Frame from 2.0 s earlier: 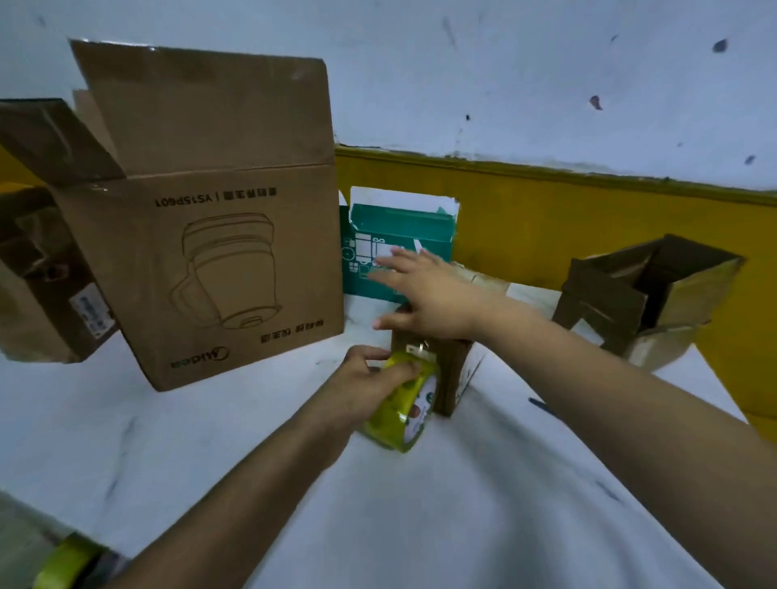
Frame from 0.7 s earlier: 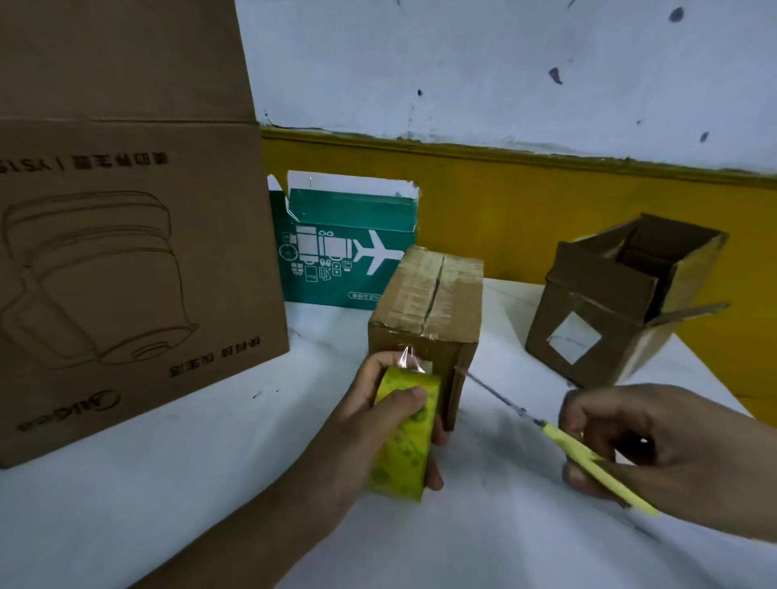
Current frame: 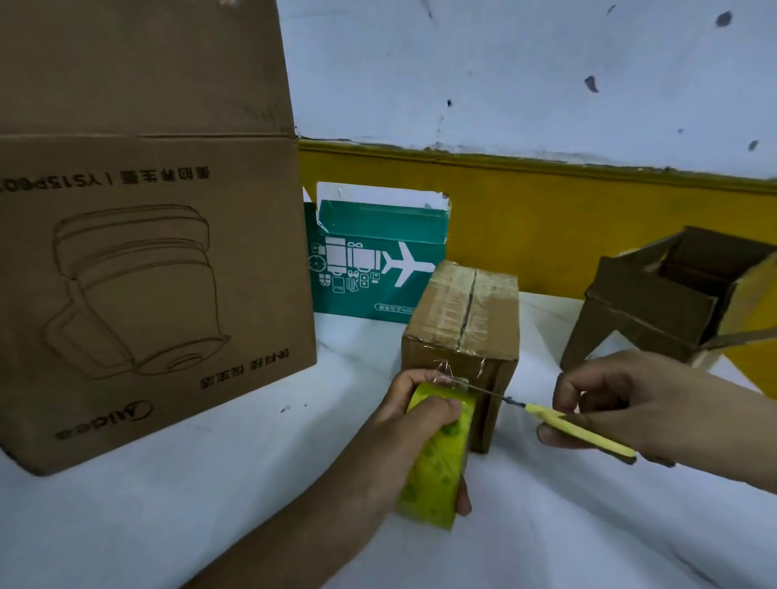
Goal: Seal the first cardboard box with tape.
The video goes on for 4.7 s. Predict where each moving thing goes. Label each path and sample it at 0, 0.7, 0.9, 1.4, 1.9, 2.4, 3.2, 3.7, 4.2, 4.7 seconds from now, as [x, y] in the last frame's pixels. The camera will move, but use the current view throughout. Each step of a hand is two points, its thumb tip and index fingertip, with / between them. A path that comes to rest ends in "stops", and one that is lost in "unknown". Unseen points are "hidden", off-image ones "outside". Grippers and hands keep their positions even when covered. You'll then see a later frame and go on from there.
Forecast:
yellow-green roll of clear tape: [436, 454] [433, 455] [433, 458] [447, 481] [470, 522] [439, 526] hidden outside outside outside
yellow-handled scissors: [537, 412] [520, 394] [517, 405] [556, 458] [583, 505] [677, 551] [641, 575] stops
left hand: [459, 395]/[462, 380] [461, 405]/[465, 381] [463, 401]/[462, 386] [485, 446]/[492, 408] [514, 497]/[509, 444] [483, 495]/[482, 447] outside outside outside outside/[98, 584]
right hand: [541, 437]/[547, 451] [527, 411]/[522, 432] [535, 422]/[520, 435] [607, 518]/[557, 463] outside/[601, 498] outside/[676, 534] outside outside outside [327, 417]/[320, 388]

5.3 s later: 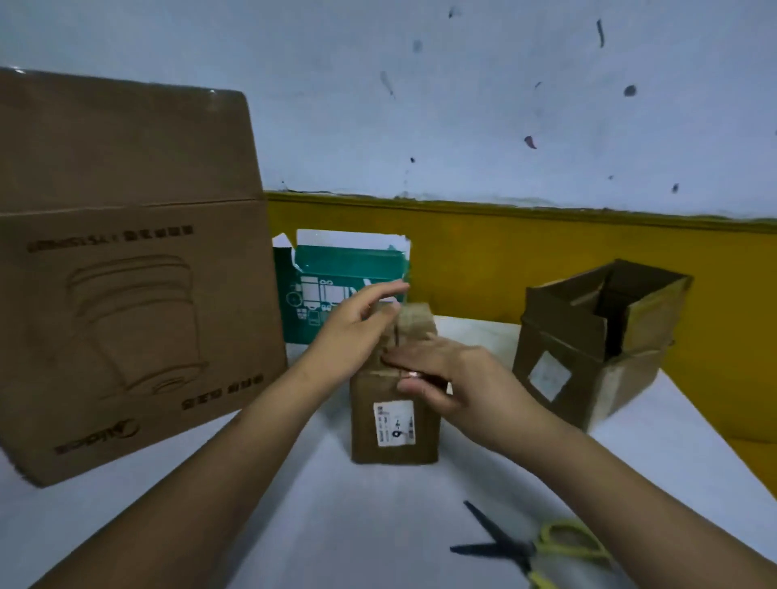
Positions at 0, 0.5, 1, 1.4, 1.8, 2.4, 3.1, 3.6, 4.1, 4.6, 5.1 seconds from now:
small taped cardboard box: [396, 389] [395, 400] [412, 397] [413, 395] [443, 398] [437, 399] [426, 396] stops
yellow-green roll of clear tape: hidden hidden hidden hidden hidden hidden outside outside [105, 561] [312, 365] [289, 324]
left hand: [397, 303]/[413, 282] [379, 318]/[380, 299] [393, 394]/[409, 338] [397, 390]/[406, 347] [418, 400]/[393, 313] [434, 414]/[428, 363] outside outside [205, 440]/[228, 469] [362, 296]/[380, 319] [357, 313]/[301, 315]
right hand: [400, 379]/[385, 350] [430, 376]/[407, 356] [443, 397]/[446, 346] [448, 387]/[444, 341] [478, 335]/[454, 326] [446, 362]/[432, 351] outside outside [216, 431]/[192, 415] [403, 277]/[401, 289] [512, 321]/[507, 335]

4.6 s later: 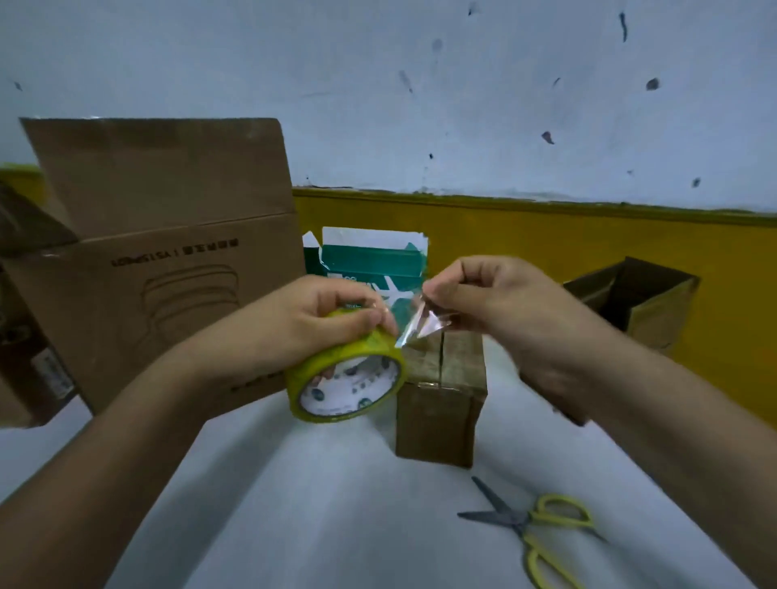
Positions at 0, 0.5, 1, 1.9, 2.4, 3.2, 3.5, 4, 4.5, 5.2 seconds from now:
small taped cardboard box: [441, 391] [441, 391] [441, 391] [449, 371] [465, 400] [437, 385] [437, 388] [436, 386] [461, 397] [441, 385]
yellow-green roll of clear tape: [346, 370] [322, 329] [320, 359] [386, 434] [435, 373] [397, 446] [388, 468] [403, 458] [422, 354] [393, 403]
left hand: [385, 313]/[400, 331] [380, 317]/[331, 318] [375, 345]/[329, 345] [431, 390]/[405, 406] [420, 358]/[435, 370] [426, 402]/[420, 424] [423, 419]/[414, 444] [439, 411]/[433, 437] [399, 353]/[405, 349] [418, 341]/[400, 381]
right hand: [420, 295]/[418, 305] [518, 325]/[513, 337] [527, 377]/[521, 384] [419, 403]/[437, 350] [500, 371]/[489, 386] [466, 349]/[470, 374] [467, 348]/[468, 370] [433, 409]/[453, 350] [473, 336]/[461, 369] [472, 334]/[461, 359]

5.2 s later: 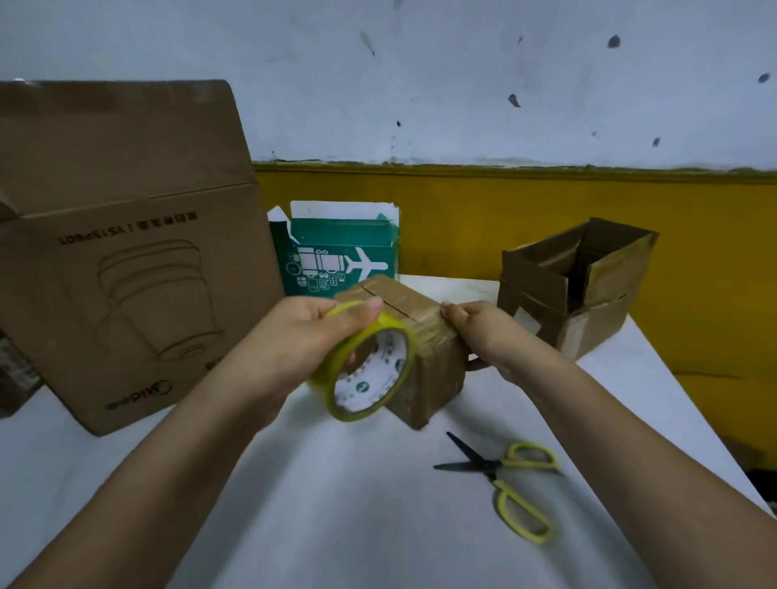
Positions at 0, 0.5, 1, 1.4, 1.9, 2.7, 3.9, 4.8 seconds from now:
small taped cardboard box: [415, 350] [405, 337] [421, 347] [437, 349] [443, 353] [419, 349] [454, 354] [458, 339]
yellow-green roll of clear tape: [362, 362] [373, 392] [382, 333] [369, 344] [334, 397] [336, 395] [370, 351] [408, 387]
left hand: [382, 300]/[369, 343] [388, 349]/[383, 370] [378, 306]/[382, 324] [405, 297]/[380, 330] [375, 354]/[335, 379] [372, 358]/[352, 374] [359, 345]/[356, 342] [420, 403]/[393, 379]
right hand: [442, 297]/[433, 323] [394, 329]/[418, 298] [421, 290]/[445, 329] [464, 311]/[464, 338] [485, 330]/[473, 348] [369, 342]/[431, 310] [477, 320]/[464, 318] [463, 346]/[453, 293]

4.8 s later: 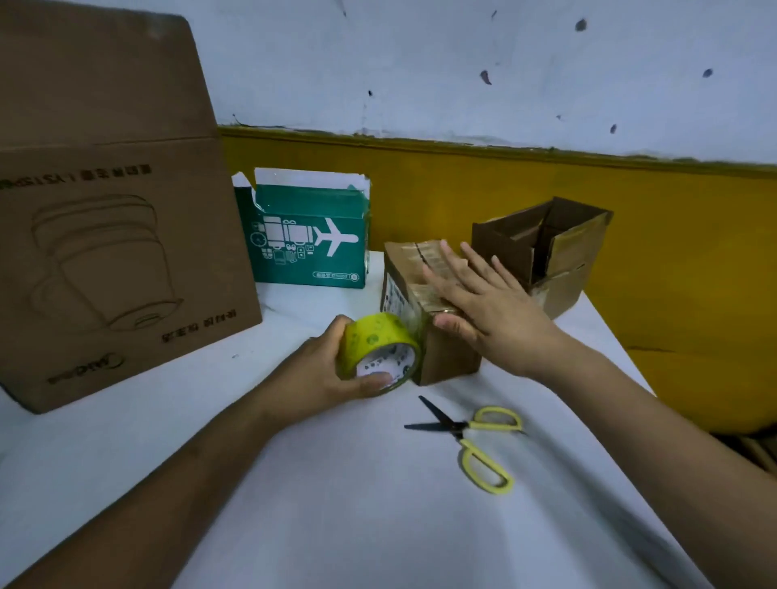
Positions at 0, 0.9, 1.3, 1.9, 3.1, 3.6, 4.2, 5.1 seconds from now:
yellow-green roll of clear tape: [380, 353] [401, 379] [397, 383] [396, 384] [249, 418] [31, 490] outside outside
yellow-handled scissors: [459, 427] [548, 412] [494, 377] [472, 360] [345, 375] [323, 395] stops
left hand: [392, 368]/[364, 347] [430, 332]/[435, 337] [423, 337]/[431, 337] [426, 340]/[430, 337] [292, 366]/[309, 368] [90, 394]/[106, 394] outside outside/[14, 555]
right hand: [435, 311]/[424, 261] [548, 414]/[551, 443] [489, 378]/[499, 402] [475, 370]/[481, 397] [347, 367]/[362, 377] [313, 405]/[337, 392] outside outside/[6, 472]

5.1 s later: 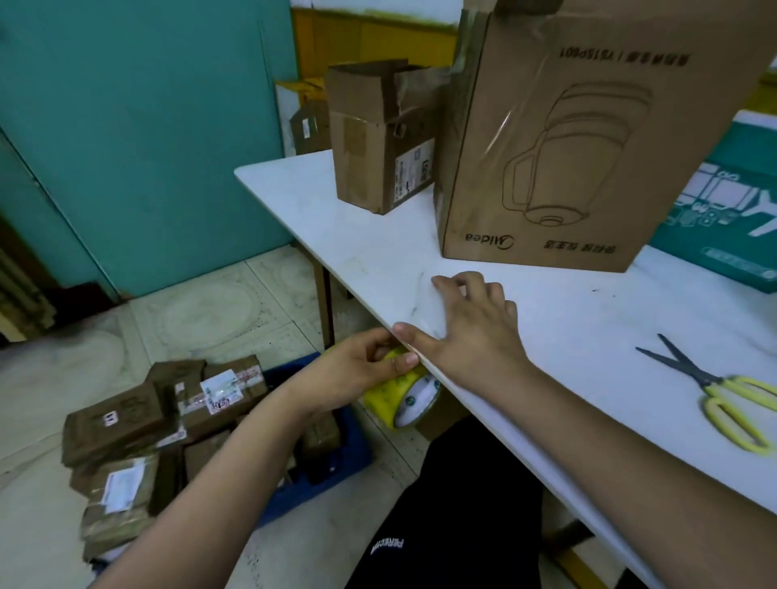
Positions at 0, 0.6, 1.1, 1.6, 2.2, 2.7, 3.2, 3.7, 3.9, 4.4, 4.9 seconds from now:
left hand: [409, 355]/[419, 338] [365, 288]/[388, 278] outside outside outside outside outside outside outside outside outside
right hand: [396, 323]/[433, 283] [500, 320]/[496, 276] outside outside outside outside outside outside outside outside outside

